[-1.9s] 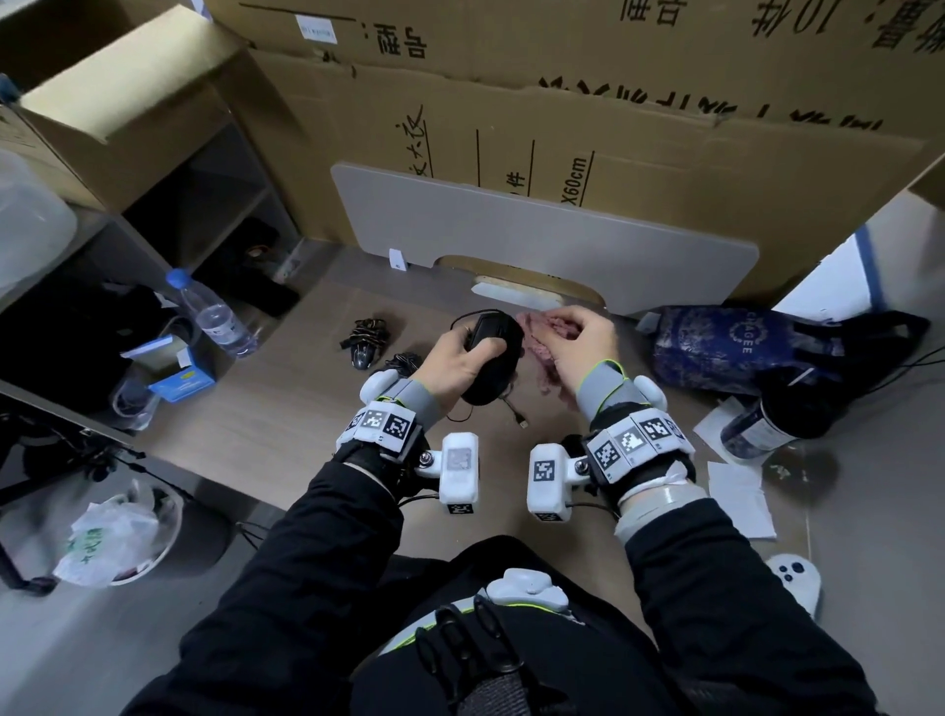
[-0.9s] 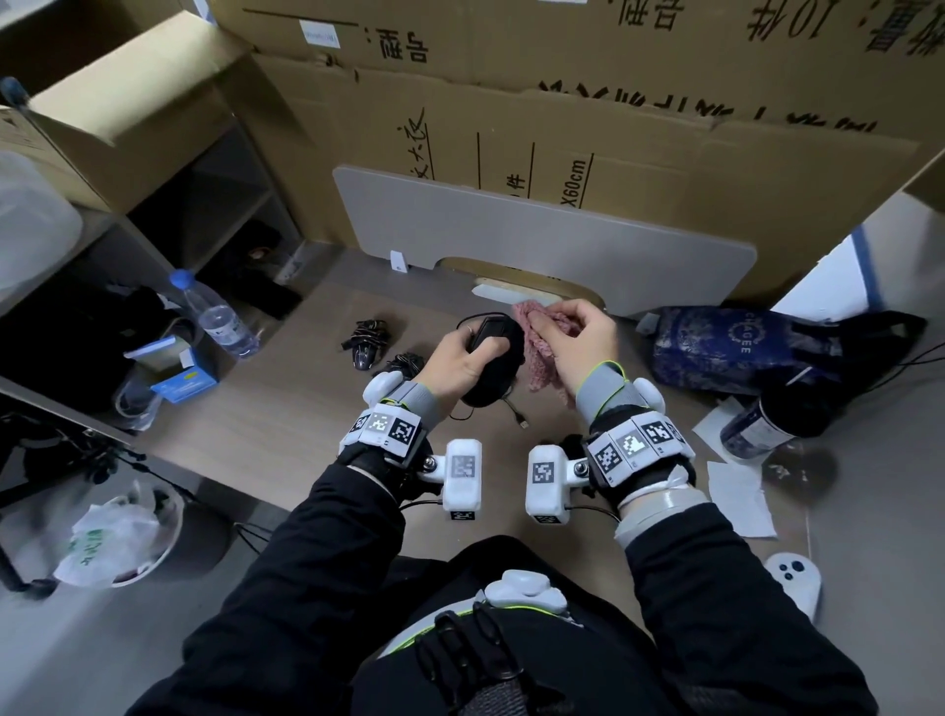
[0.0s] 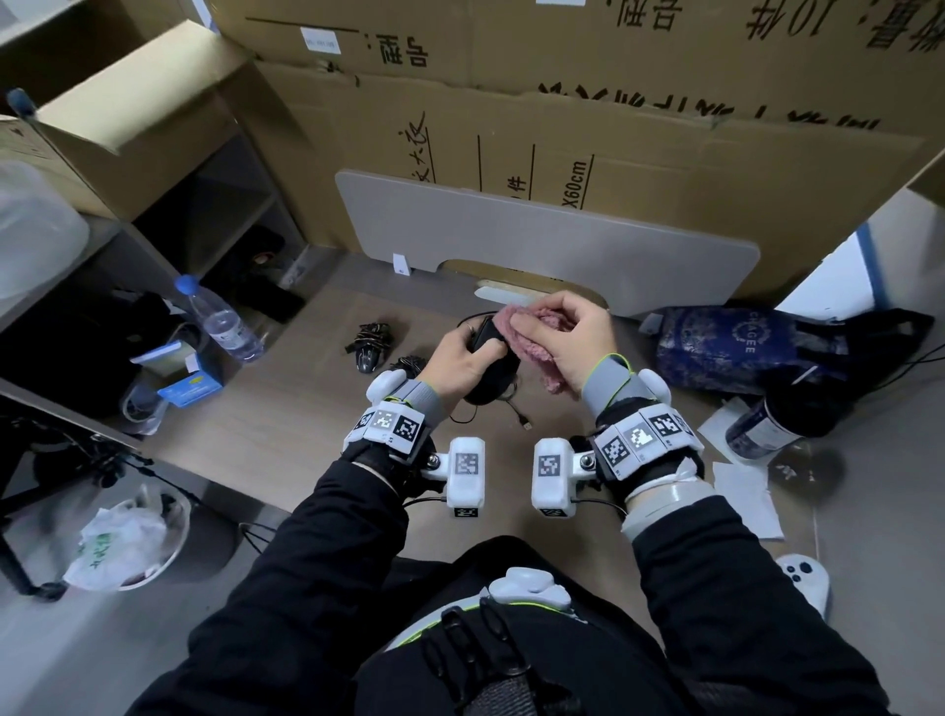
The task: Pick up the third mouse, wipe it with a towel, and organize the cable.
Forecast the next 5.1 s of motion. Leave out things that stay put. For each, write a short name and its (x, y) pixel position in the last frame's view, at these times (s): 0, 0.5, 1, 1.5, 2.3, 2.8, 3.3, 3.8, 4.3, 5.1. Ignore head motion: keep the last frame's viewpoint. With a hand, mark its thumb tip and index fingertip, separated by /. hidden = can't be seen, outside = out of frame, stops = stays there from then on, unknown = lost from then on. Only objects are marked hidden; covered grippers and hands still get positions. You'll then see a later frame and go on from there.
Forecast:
small pink towel: (533, 344) (539, 339) (541, 340) (548, 336) (541, 333) (538, 324) (549, 333) (529, 352) (535, 345) (527, 310)
left hand: (508, 339)/(506, 333) (509, 341)/(510, 334) (502, 337)/(502, 327) (502, 344)/(505, 331) (506, 330)/(510, 325) (507, 336)/(511, 330) (510, 344)/(515, 336) (515, 337)/(512, 335) (507, 346)/(511, 339) (520, 358)/(519, 316)
right hand: (511, 318)/(527, 315) (522, 308)/(540, 313) (527, 304)/(544, 313) (531, 301)/(550, 309) (523, 297)/(539, 301) (523, 304)/(536, 298) (533, 302)/(548, 306) (507, 327)/(519, 322) (516, 318)/(530, 318) (546, 286)/(537, 302)

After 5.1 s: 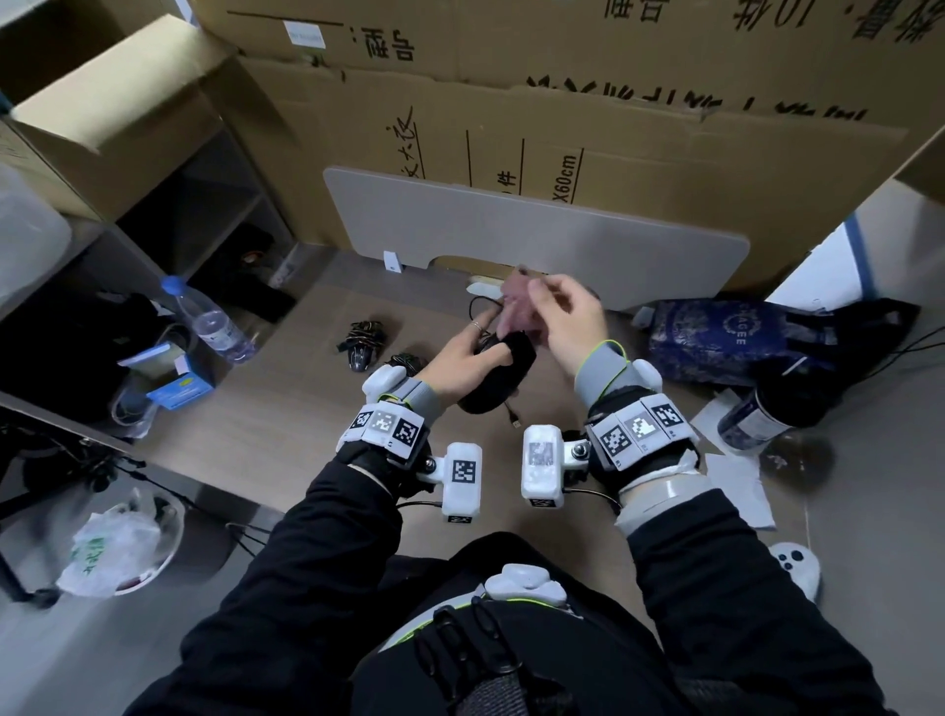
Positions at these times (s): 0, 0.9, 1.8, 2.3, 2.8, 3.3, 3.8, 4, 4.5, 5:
black wired mouse: (498, 372) (469, 397) (462, 385) (483, 401) (475, 431) (450, 400) (427, 413) (497, 415) (450, 419) (436, 425)
small pink towel: (518, 306) (555, 314) (567, 348) (546, 336) (522, 352) (539, 354) (554, 354) (539, 352) stops
left hand: (512, 354)/(510, 312) (486, 388)/(505, 365) (437, 313)/(427, 340) (495, 346)/(506, 346) (518, 360)/(512, 368) (484, 330)/(479, 347) (491, 336)/(457, 365) (474, 316)/(498, 334) (482, 333)/(464, 349) (491, 320)/(488, 336)
right hand: (536, 281)/(528, 298) (566, 303)/(554, 309) (553, 332)/(573, 338) (527, 311)/(544, 330) (519, 305)/(528, 331) (534, 317)/(544, 337) (559, 312)/(555, 331) (532, 309)/(530, 335) (531, 320)/(535, 340) (530, 310)/(528, 333)

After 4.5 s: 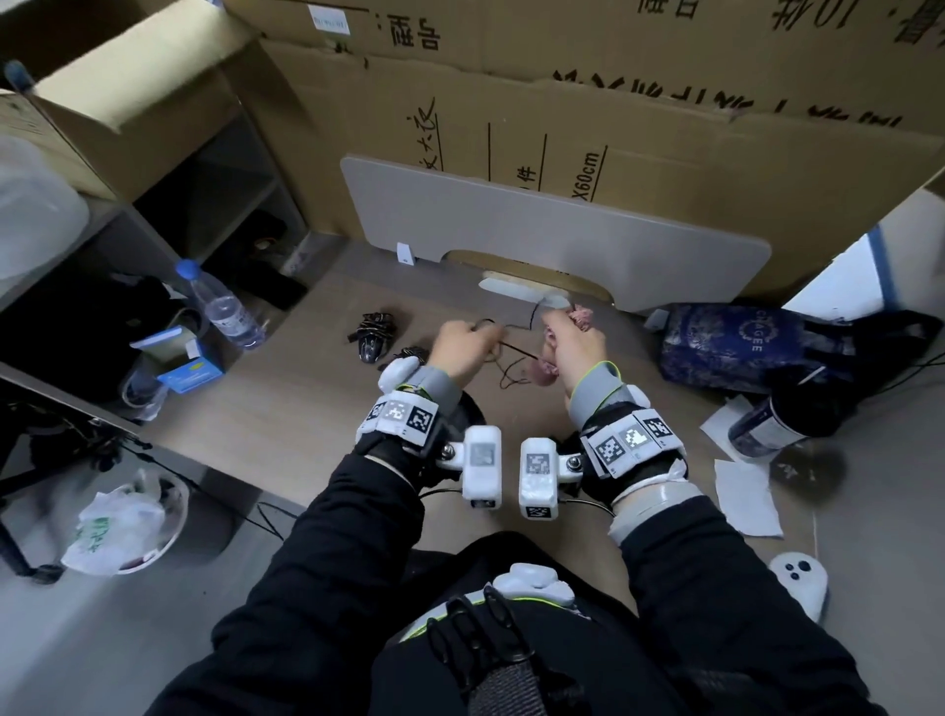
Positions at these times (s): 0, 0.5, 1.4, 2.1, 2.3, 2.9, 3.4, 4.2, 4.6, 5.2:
black wired mouse: (464, 415) (450, 420) hidden hidden (508, 455) (481, 433) hidden hidden (442, 399) (502, 434)
small pink towel: (554, 351) (551, 356) (584, 359) (549, 335) (546, 332) (537, 349) (565, 369) (546, 351) (577, 377) (549, 361)
left hand: (499, 329)/(481, 345) (510, 316)/(505, 332) (464, 295)/(458, 338) (556, 367)/(513, 381) (552, 373)/(515, 378) (512, 339)/(494, 357) (477, 309)/(474, 325) (529, 369)/(512, 380) (463, 346)/(462, 326) (538, 379)/(509, 388)
right hand: (549, 318)/(553, 339) (549, 308)/(546, 331) (577, 330)/(575, 339) (541, 306)/(529, 339) (559, 300)/(535, 333) (532, 301)/(525, 335) (564, 321)/(562, 351) (541, 310)/(534, 337) (582, 345)/(577, 358) (518, 341)/(524, 353)

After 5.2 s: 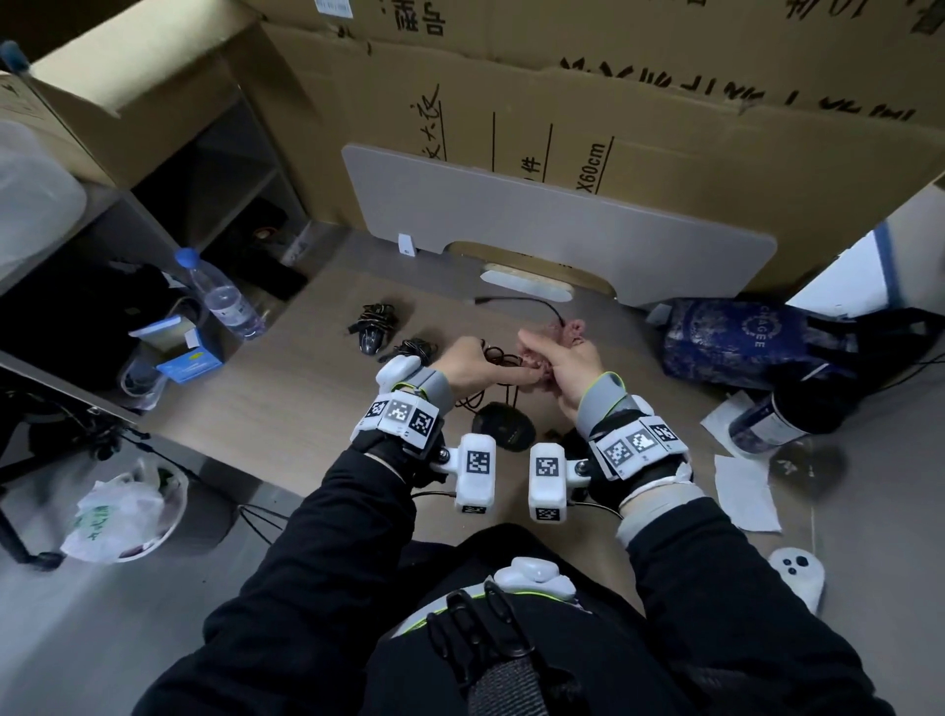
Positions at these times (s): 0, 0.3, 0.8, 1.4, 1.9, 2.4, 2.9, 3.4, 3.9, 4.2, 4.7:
black wired mouse: (503, 427) (568, 448) (459, 438) (510, 438) (490, 425) (472, 413) (477, 429) (459, 422) (467, 422) (447, 402) (423, 377)
small pink towel: (552, 354) (553, 349) (553, 353) (543, 341) (567, 353) (544, 355) (554, 344) (533, 345) (550, 351) (543, 336) (534, 326)
left hand: (541, 373)/(511, 381) (538, 370)/(488, 392) (507, 410)/(477, 403) (541, 366)/(517, 378) (498, 325)/(460, 345) (509, 326)/(490, 343) (535, 386)/(502, 391) (521, 358)/(500, 370) (534, 355)/(510, 367) (519, 330)/(481, 339) (485, 301)/(470, 311)
right hand: (521, 333)/(527, 346) (534, 322)/(537, 345) (546, 310)/(551, 340) (542, 303)/(541, 338) (575, 295)/(559, 330) (556, 310)/(542, 336) (599, 295)/(563, 326) (528, 347)/(524, 339) (556, 329)/(548, 335) (530, 336)/(534, 330) (526, 318)/(532, 320)

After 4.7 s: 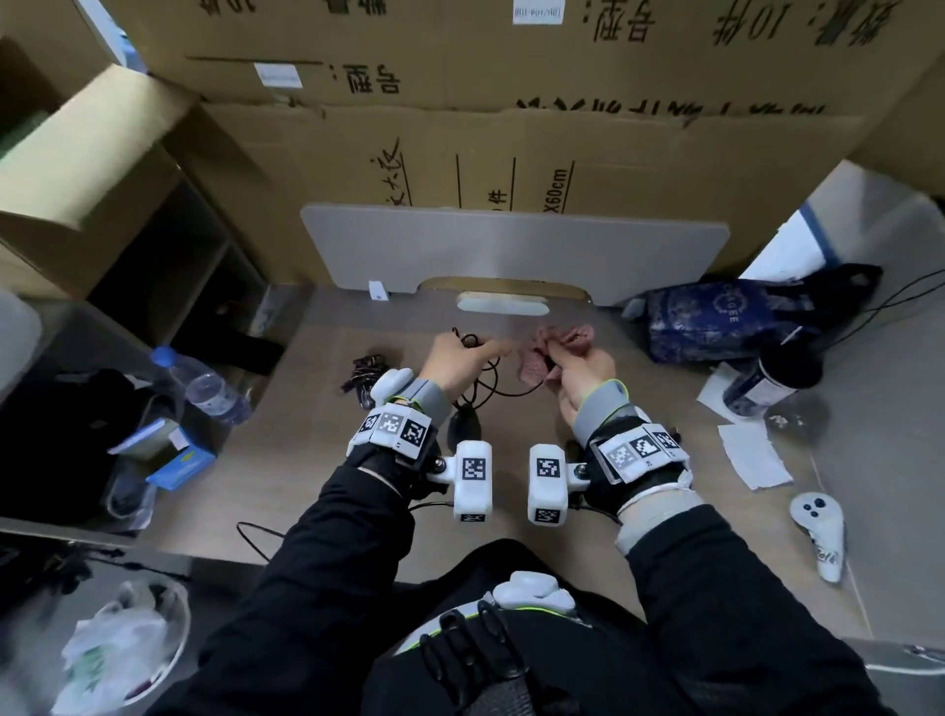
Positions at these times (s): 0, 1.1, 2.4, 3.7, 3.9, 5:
black wired mouse: (464, 428) (477, 341) (523, 358) (533, 309) (525, 308) (513, 324)
small pink towel: (552, 353) (530, 330) (503, 376) stops
left hand: (511, 342)/(500, 355) (491, 248)/(502, 240) (550, 365)/(521, 360) (546, 302)/(540, 304) (538, 320)/(529, 300) (522, 309)/(514, 310)
right hand: (547, 348)/(551, 348) (516, 339)/(514, 320) (549, 298)/(555, 288) (550, 332)/(536, 328) (528, 336)/(519, 335) (535, 308)/(527, 323)

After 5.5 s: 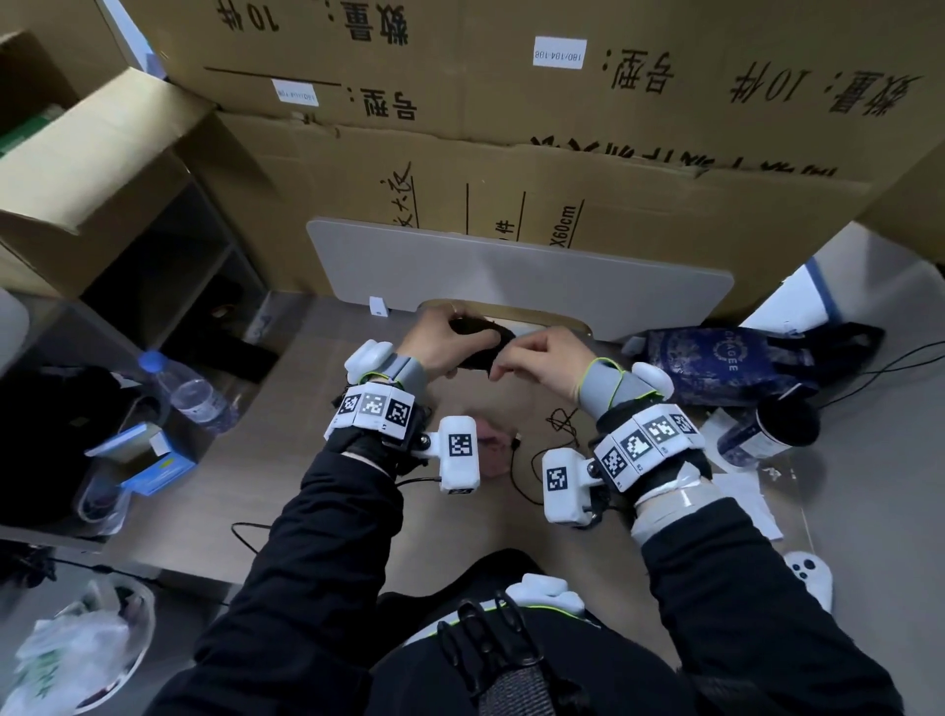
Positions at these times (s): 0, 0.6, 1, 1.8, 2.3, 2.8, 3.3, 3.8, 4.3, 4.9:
black wired mouse: (481, 344) (507, 339) (480, 336) (495, 340) (497, 367) (478, 343) (495, 337) (492, 378) (502, 334) (505, 381)
left hand: (501, 335)/(488, 327) (511, 301)/(500, 324) (477, 313)/(480, 311) (500, 318)/(489, 315) (499, 320)/(500, 337) (488, 322)/(480, 317) (489, 291)/(497, 311) (498, 322)/(486, 359) (508, 320)/(505, 306) (499, 338)/(499, 365)
right hand: (494, 359)/(493, 372) (538, 358)/(525, 351) (483, 371)/(479, 385) (506, 357)/(496, 359) (509, 317)/(518, 331) (474, 373)/(479, 392) (518, 341)/(514, 356) (495, 335)/(515, 349) (497, 367)/(487, 375) (508, 341)/(524, 346)

